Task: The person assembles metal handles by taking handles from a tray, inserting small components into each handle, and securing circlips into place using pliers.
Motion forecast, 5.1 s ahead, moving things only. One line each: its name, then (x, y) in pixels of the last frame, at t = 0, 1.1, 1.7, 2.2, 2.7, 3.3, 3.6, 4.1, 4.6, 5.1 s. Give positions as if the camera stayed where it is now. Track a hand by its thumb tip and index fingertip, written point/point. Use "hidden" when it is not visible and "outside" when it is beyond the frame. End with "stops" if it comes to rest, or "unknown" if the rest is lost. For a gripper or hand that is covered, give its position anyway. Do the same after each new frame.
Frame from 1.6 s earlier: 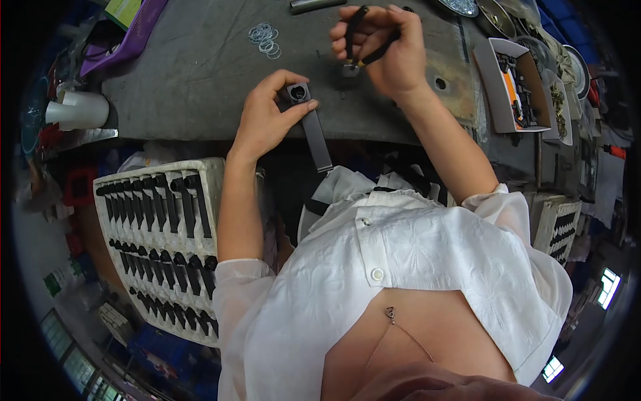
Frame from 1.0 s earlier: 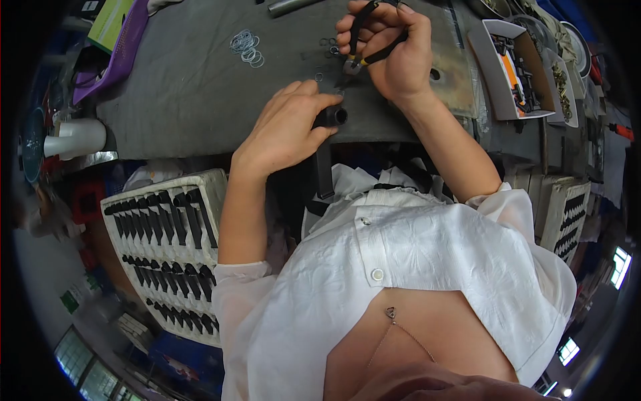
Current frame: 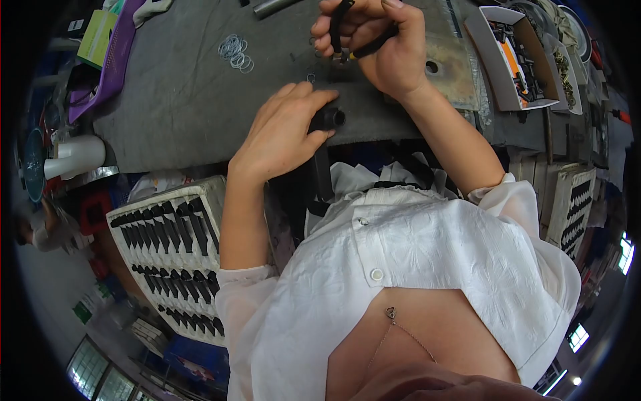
black-handled circlip pliers: (347, 44) (352, 36) (392, 43) (382, 34) (365, 68) (306, 95) (279, 113) (314, 65) (258, 183) (311, 149)
dark metal lever handle: (322, 156) (324, 147) (324, 148) (325, 144) (326, 148) (328, 146) (333, 152) (343, 163) (308, 107) (294, 153)
small circlip: hidden hidden (349, 65) (353, 64) (336, 93) hidden hidden hidden hidden hidden
left hand: (324, 132)/(329, 93) (331, 115)/(343, 72) (330, 114)/(343, 69) (329, 114)/(339, 71) (320, 122)/(314, 96) (320, 122)/(313, 100) (307, 114)/(298, 104) (319, 111)/(306, 94) (317, 125)/(313, 95) (283, 124)/(276, 97)
right hand: outside/(328, 6) (383, 12)/(317, 12) (456, 15)/outside outside (408, 47)/(357, 64) (342, 104)/(299, 114) (329, 137)/(294, 137) (352, 100)/(312, 111) (286, 190)/(285, 182) (388, 97)/(371, 123)

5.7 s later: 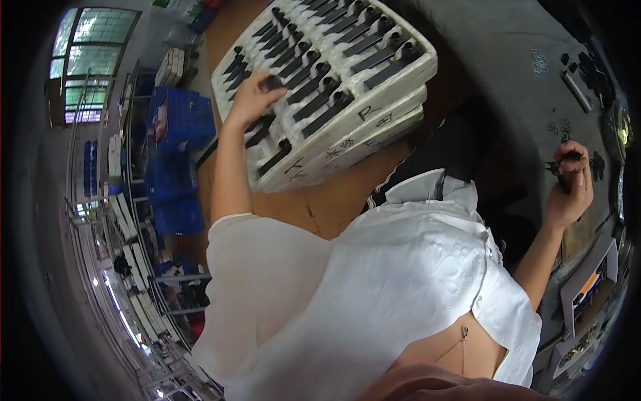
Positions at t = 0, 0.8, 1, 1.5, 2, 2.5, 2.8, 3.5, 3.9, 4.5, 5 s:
black-handled circlip pliers: (563, 170) (580, 173) (578, 167) (607, 292) (571, 332) (606, 270) (594, 200) (543, 115) (597, 147) (587, 145) (585, 153)
dark metal lever handle: (270, 85) (268, 143) (268, 143) (268, 143) (268, 143) (268, 143) (268, 143) hidden hidden hidden hidden
dark metal lever handle: (257, 135) (257, 122) (366, 56) (536, 135) (530, 130) (562, 149) (547, 129) (522, 120) (528, 131) (530, 130) (521, 146)
small metal spindle: hidden hidden hidden hidden hidden (608, 233) (585, 162) (529, 101) (535, 113) (541, 130) (545, 144)
small circlip: hidden hidden hidden hidden hidden hidden hidden hidden hidden (556, 125) (558, 141)
left hand: (284, 94)/(282, 85) (253, 108)/(253, 102) (335, 31)/(341, 22) (552, 111)/(549, 102) (535, 115)/(539, 103) (569, 132)/(571, 142) (560, 125)/(570, 139) (525, 92)/(524, 88) (534, 113)/(536, 104) (534, 114)/(538, 101) (536, 144)/(545, 135)
right hand: (578, 173)/(564, 170) (588, 167)/(581, 147) (575, 146)/(577, 136) (605, 286)/(606, 288) (584, 285)/(589, 271) (613, 246)/(612, 224) (592, 171)/(592, 155) (534, 109)/(532, 111) unknown

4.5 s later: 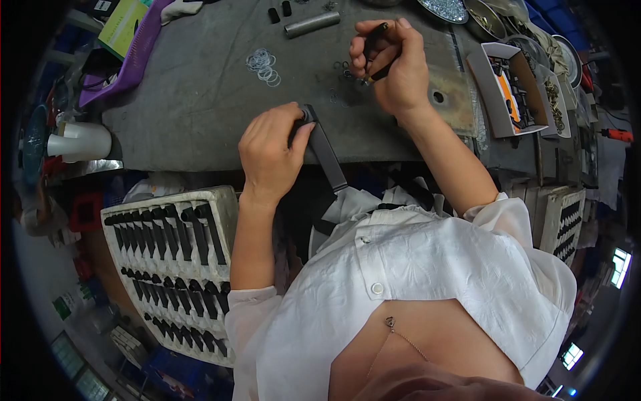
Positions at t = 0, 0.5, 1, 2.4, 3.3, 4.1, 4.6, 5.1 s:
black-handled circlip pliers: (375, 60) (382, 70) (380, 61) (349, 114) (335, 106) hidden hidden hidden
dark metal lever handle: (324, 148) (335, 159) (335, 160) (335, 163) (339, 161) hidden hidden hidden
small metal spindle: (331, 118) (348, 118) (354, 120) (321, 127) hidden hidden hidden hidden
small circlip: (334, 98) (351, 104) (357, 100) hidden hidden hidden hidden hidden
left hand: (309, 125)/(297, 114) (342, 135)/(338, 112) (344, 134)/(347, 106) (329, 141)/(316, 125) (333, 135)/(317, 117) (318, 129)/(314, 106) (312, 134)/(307, 112) (329, 114)/(321, 91)
right hand: (406, 21)/(358, 25) (421, 31)/(377, 30) (421, 20)/(369, 18) (374, 112)/(323, 120) (369, 121)/(324, 131) (318, 198)/(306, 188) (305, 188)/(318, 188) (541, 224)/(483, 221)

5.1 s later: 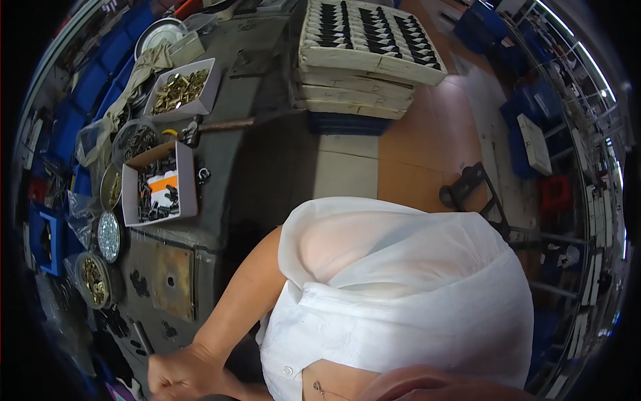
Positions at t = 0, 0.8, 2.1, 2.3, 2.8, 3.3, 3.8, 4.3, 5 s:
black-handled circlip pliers: hidden hidden (169, 353) (160, 348) (164, 344) (140, 282) (127, 210) (177, 375) (178, 377)
dark metal lever handle: hidden (223, 379) outside stops
dark metal lever handle: hidden hidden outside outside (208, 398) (196, 374) (186, 400) outside outside
left hand: (195, 351)/(182, 350) (191, 385)/(197, 373) outside outside outside (182, 371)/(184, 380) (180, 388)/(176, 380) (198, 396)/(195, 389) outside
right hand: outside/(188, 396) (208, 371)/(193, 370) (172, 362)/(173, 360) (167, 357)/(168, 358) (171, 343)/(160, 346) (169, 188)/(166, 185) (138, 225)/(126, 224) (191, 381)/(187, 387) (191, 389)/(187, 383)

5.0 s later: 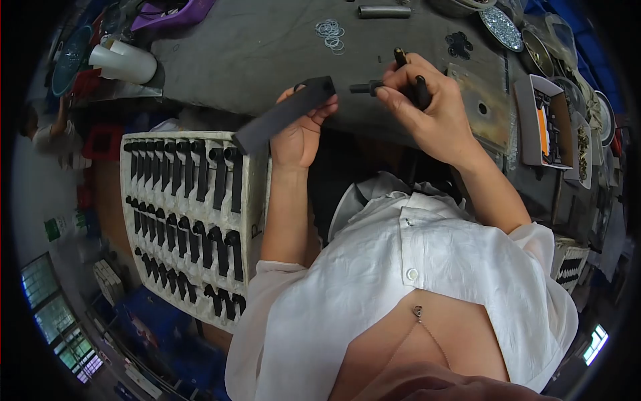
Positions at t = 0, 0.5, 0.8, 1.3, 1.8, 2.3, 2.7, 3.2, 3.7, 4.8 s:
black-handled circlip pliers: (414, 86) (432, 94) (449, 100) (446, 94) (438, 104) (387, 89) (401, 67) (424, 46) (435, 44) (449, 55)
dark metal lever handle: (284, 115) (289, 93) (303, 110) (277, 98) (299, 127) (338, 130) (367, 131) (368, 128) (372, 123) (370, 129)
small metal spindle: (367, 88) (386, 91) (399, 95) (396, 89) (383, 98) (363, 95) hidden hidden hidden (360, 94)
left hand: (298, 96)/(307, 86) (312, 84)/(333, 74) (318, 89)/(347, 83) (301, 87)/(315, 77) (315, 92)/(335, 86) (330, 95)/(332, 92) (358, 107)/(349, 96) (358, 105)/(357, 94) (360, 99)/(356, 88) (371, 102)/(364, 81)
right hand: (382, 96)/(391, 91) (404, 101)/(412, 100) (418, 106)/(424, 106) (411, 98)/(419, 97) (402, 108)/(408, 109) (373, 104)/(379, 99) (388, 75)/(388, 54) (469, 15)/(427, 5) (478, 26)/(445, 8) (487, 32)/(451, 19)

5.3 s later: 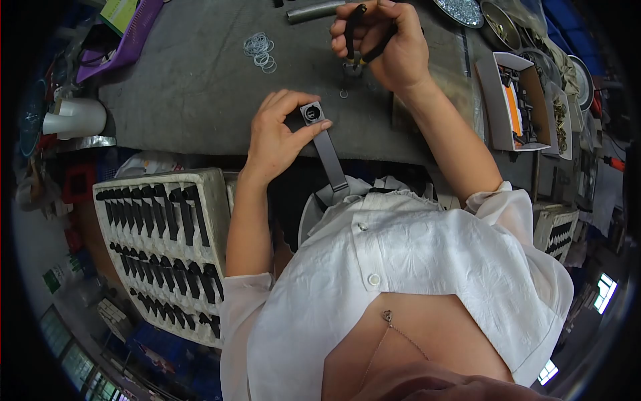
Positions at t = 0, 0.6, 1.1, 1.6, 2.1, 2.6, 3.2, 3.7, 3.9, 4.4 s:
black-handled circlip pliers: (359, 50) (353, 49) (339, 56) (338, 45) (347, 54) (355, 68) (327, 51) (347, 57) (355, 69) (368, 93)
small circlip: (343, 94) (343, 94) (355, 94) hidden hidden hidden hidden hidden (352, 96) (357, 117)
right hand: (391, 1)/(346, 9) outside/(332, 8) (348, 8)/(311, 19) outside/(303, 21) (352, 13)/(313, 35) (361, 42)/(335, 36) (321, 2)/(288, 26) (357, 23)/(315, 34) (366, 47)/(334, 38) (379, 73)/(345, 92)

